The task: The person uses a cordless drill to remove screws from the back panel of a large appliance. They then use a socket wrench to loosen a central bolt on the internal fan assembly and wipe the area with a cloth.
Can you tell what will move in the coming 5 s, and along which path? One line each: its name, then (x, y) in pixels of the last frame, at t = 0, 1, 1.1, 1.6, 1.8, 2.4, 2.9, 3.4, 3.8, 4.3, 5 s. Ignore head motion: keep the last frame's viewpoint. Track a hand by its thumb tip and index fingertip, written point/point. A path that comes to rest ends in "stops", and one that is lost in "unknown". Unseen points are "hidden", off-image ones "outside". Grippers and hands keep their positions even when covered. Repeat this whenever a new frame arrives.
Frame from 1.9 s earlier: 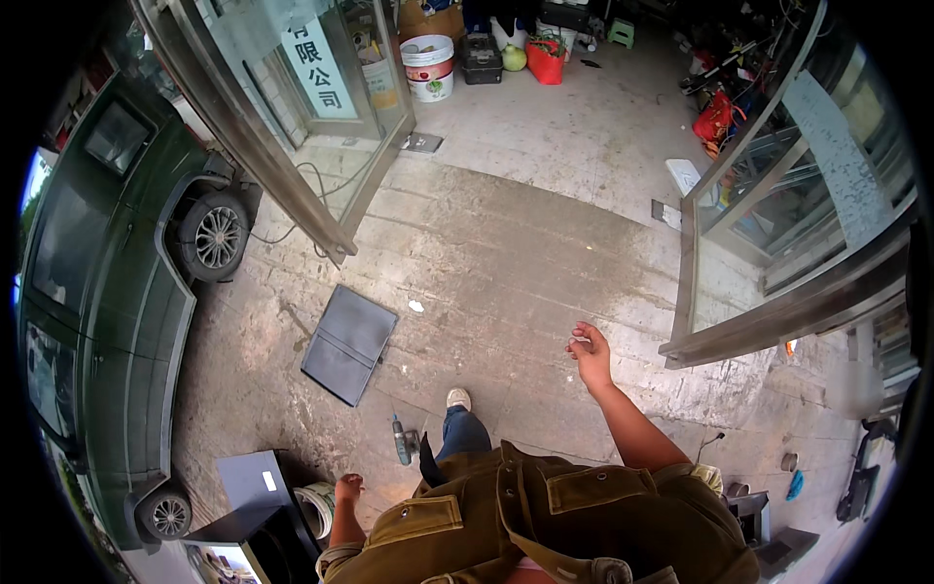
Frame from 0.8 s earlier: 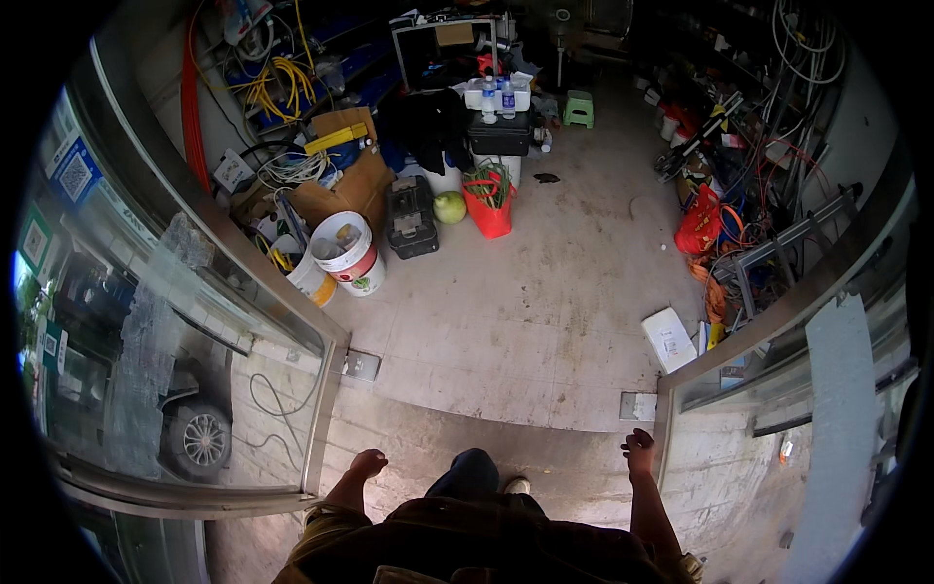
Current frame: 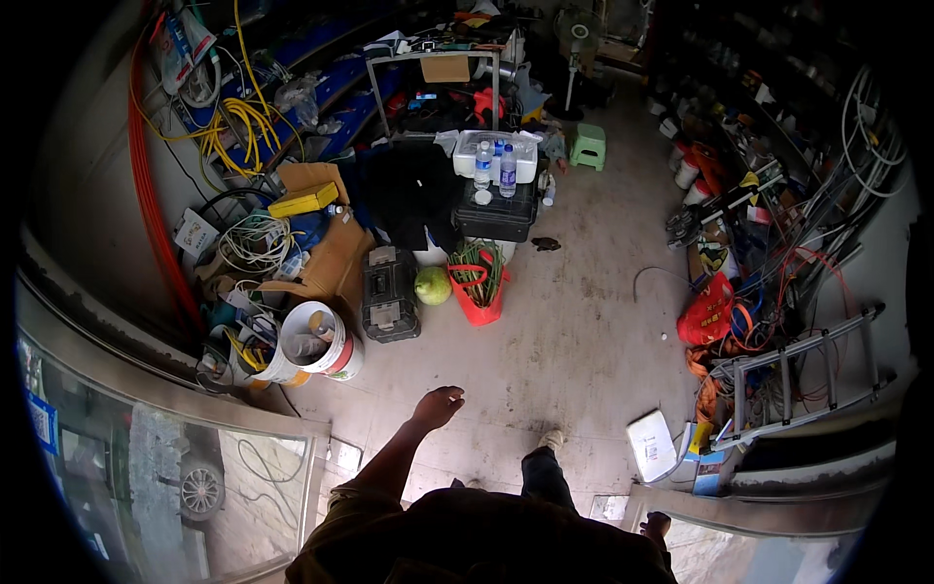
Y-shaped chrome socket wrench: hidden hidden hidden hidden hidden (451, 4) (473, 26) (451, 126) (363, 327) outside outside
left hand: (461, 402)/(460, 395) (459, 249)/(457, 252) (447, 248)/(445, 251) (496, 274)/(499, 277) (519, 259)/(519, 262) (550, 273)/(548, 279) (565, 300)/(563, 306) (643, 401)/(641, 404) (646, 434)/(642, 438) (647, 490)/(644, 489) outside
right hand: (647, 514)/(645, 515) (567, 82)/(564, 76) (534, 54)/(532, 48) (478, 46)/(477, 42) (467, 45)/(470, 44) (460, 12)/(459, 17) (474, 25)/(463, 28) (445, 121)/(441, 140) (347, 324)/(353, 357) outside outside

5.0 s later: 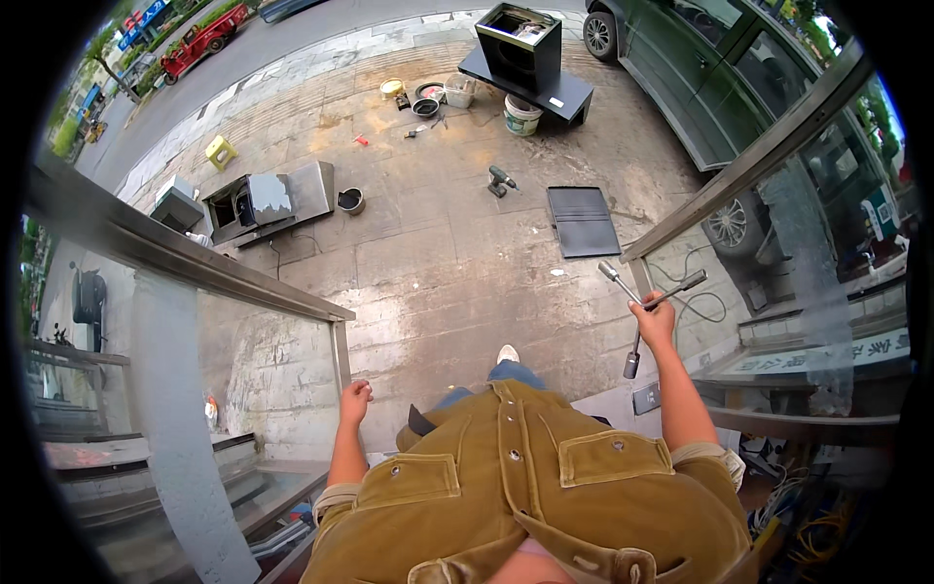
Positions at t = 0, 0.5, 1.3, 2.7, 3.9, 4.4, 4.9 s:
Y-shaped chrome socket wrench: (644, 305) (564, 157) (517, 82) (507, 95) stops
grey-white cloth: (435, 95) (435, 95) (435, 95) (434, 94) (430, 61) (473, 63) (482, 66)
black plastic ring: (430, 92) (430, 92) (430, 92) (430, 92) (433, 77) (481, 94) (483, 93)
left hand: (368, 390)/(368, 388) (358, 321)/(359, 323) (381, 147)/(380, 150) (433, 97)/(433, 94) (422, 57)/(427, 54) (466, 56)/(470, 53) (480, 66)/(484, 62)
right hand: (632, 304)/(642, 305) (564, 144)/(551, 145) (517, 77)/(513, 77) (508, 91)/(510, 91) stops

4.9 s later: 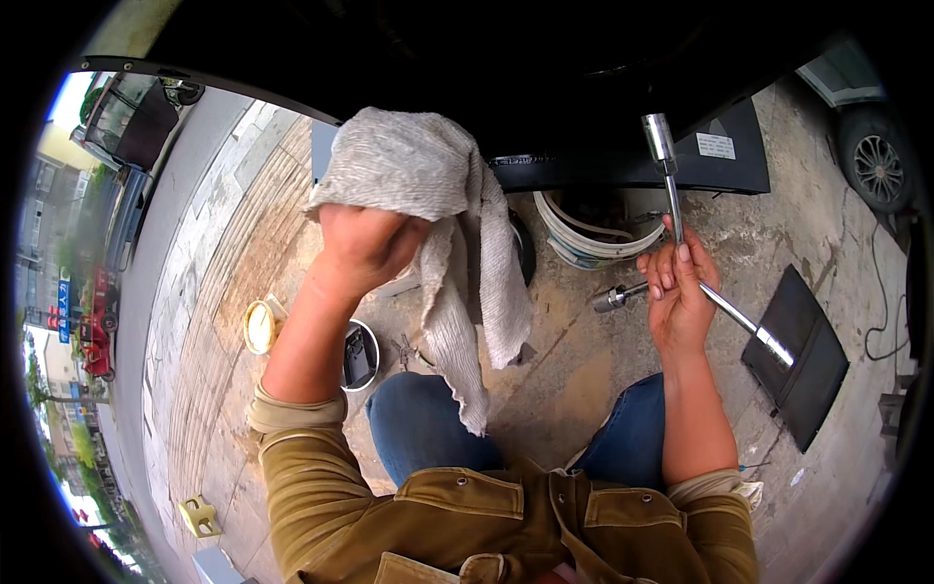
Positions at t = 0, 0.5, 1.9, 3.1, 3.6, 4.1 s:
Y-shaped chrome socket wrench: (683, 274) (655, 255) (621, 146) (695, 223) (616, 119) (584, 102)
grey-white cloth: (430, 197) (489, 104) (494, 106) (492, 108) stops
left hand: (414, 202)/(420, 168) (503, 85)/(503, 66) (507, 72)/(507, 55) (510, 63)/(503, 53) (519, 68)/(499, 53) (518, 72)/(501, 51)
right hand: (684, 242)/(666, 218) (654, 224)/(634, 199) (610, 113)/(593, 104) (665, 224)/(704, 158) (591, 78)/(586, 62) (568, 61)/(553, 50)

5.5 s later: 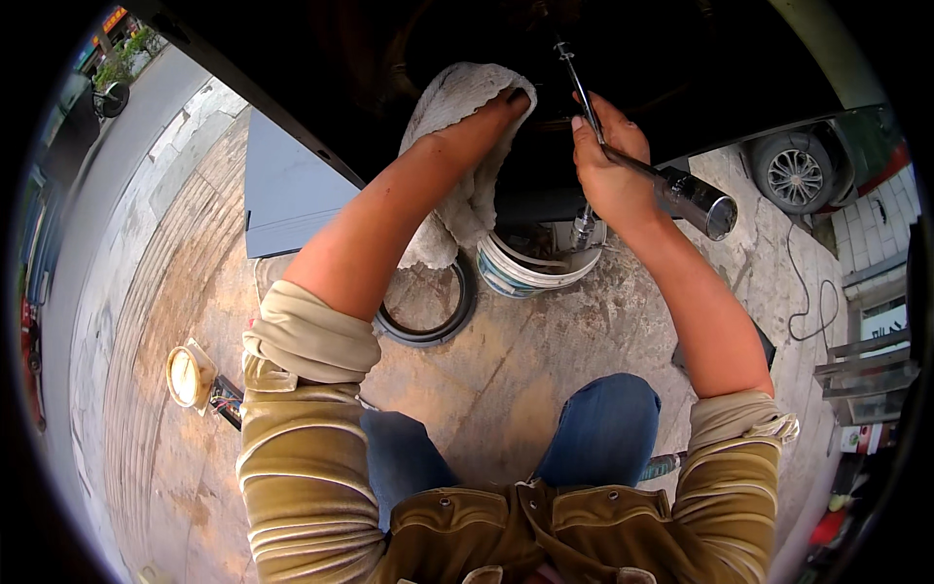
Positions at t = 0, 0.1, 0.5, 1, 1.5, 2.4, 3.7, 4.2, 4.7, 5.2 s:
Y-shaped chrome socket wrench: (604, 149) (605, 148) (600, 152) (605, 143) (584, 150) (579, 160) (587, 150) (564, 156) (628, 168) (595, 162)
left hand: (491, 115)/(516, 99) (491, 117)/(519, 104) (480, 113)/(492, 86) (483, 121)/(498, 94) (498, 111)/(490, 93) (513, 119)/(507, 99) (503, 108)/(501, 91) (509, 130)/(517, 108) (517, 103)/(505, 91) (516, 102)/(504, 89)
right hand: (572, 121)/(568, 96) (575, 119)/(569, 93) (572, 121)/(566, 105) (586, 109)/(561, 106) (575, 107)/(558, 79) (585, 128)/(562, 108) (576, 114)/(585, 86) (571, 114)/(552, 84) (615, 126)/(619, 98) (584, 120)/(590, 95)

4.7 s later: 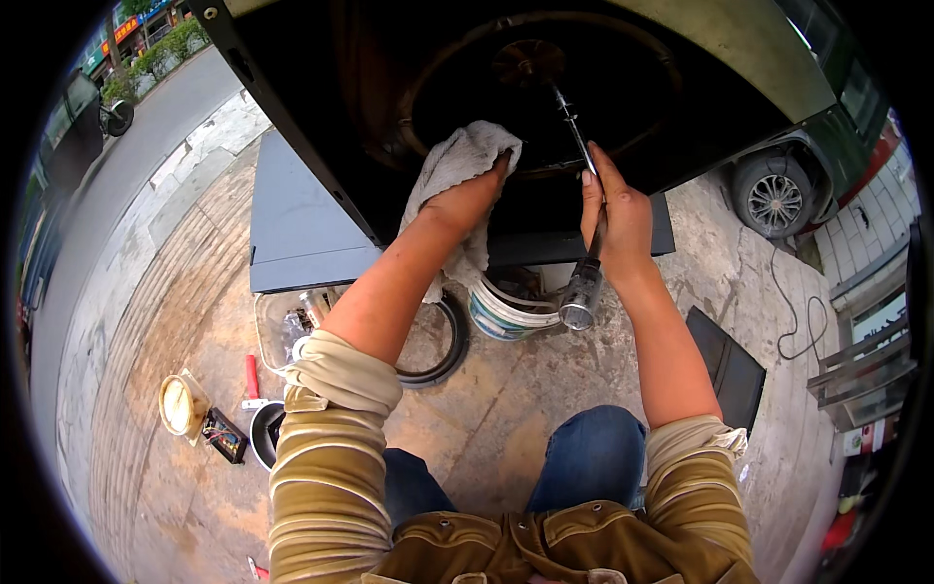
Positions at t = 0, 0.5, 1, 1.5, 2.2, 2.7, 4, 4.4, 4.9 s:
Y-shaped chrome socket wrench: (604, 209) (576, 205) (568, 199) (558, 199) (560, 196) (554, 201) (570, 197) (553, 197) (565, 198)
grey-white cloth: (460, 187) (463, 185) (462, 185) (463, 184) (454, 191) (454, 191) (490, 206) (528, 205) (528, 205)
left hand: (508, 155)/(498, 144) (507, 154)/(497, 141) (512, 156)/(499, 143) (508, 172)/(499, 163) (545, 132)/(565, 147) (544, 138)/(554, 147) (477, 177)/(489, 143) (541, 144)/(540, 144) (562, 149)/(572, 161)
right hand: (592, 172)/(596, 147) (565, 169)/(571, 146) (557, 166)/(567, 139) (559, 164)/(548, 141) (559, 161)/(554, 164) (547, 206)/(551, 208) (582, 191)/(572, 191) (557, 192)/(557, 193) (565, 204)/(551, 222)

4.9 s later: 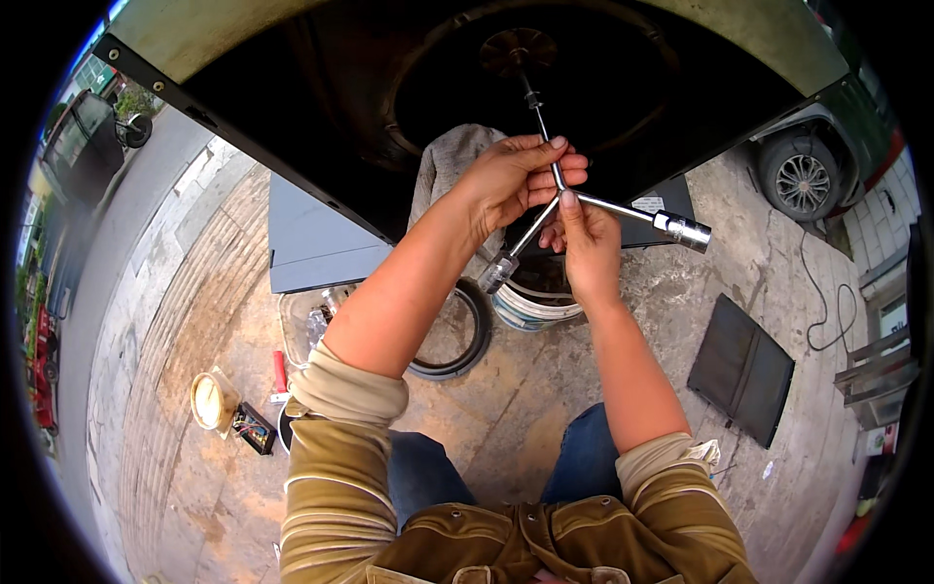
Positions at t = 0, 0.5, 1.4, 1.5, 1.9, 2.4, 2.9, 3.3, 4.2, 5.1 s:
Y-shaped chrome socket wrench: (563, 191) (579, 188) (567, 184) (565, 184) (564, 188) (565, 189) (561, 188) (564, 192) (566, 191) (545, 329)
left hand: (556, 140)/(569, 151) (557, 140)/(568, 147) (493, 163)/(485, 119) (481, 157)/(468, 113) (501, 163)/(494, 123) (473, 148)/(461, 109) (495, 170)/(490, 133) (506, 189)/(513, 171) (504, 213)/(506, 200) (431, 272)/(433, 268)
right hand: (562, 197)/(550, 216) (575, 219)/(571, 220) (590, 178)/(552, 172) (589, 178)/(551, 173) (587, 183)/(550, 178) (587, 182)/(551, 178) (579, 184)/(545, 180) (582, 184)/(548, 182) (584, 185)/(551, 181) (562, 312)/(542, 316)

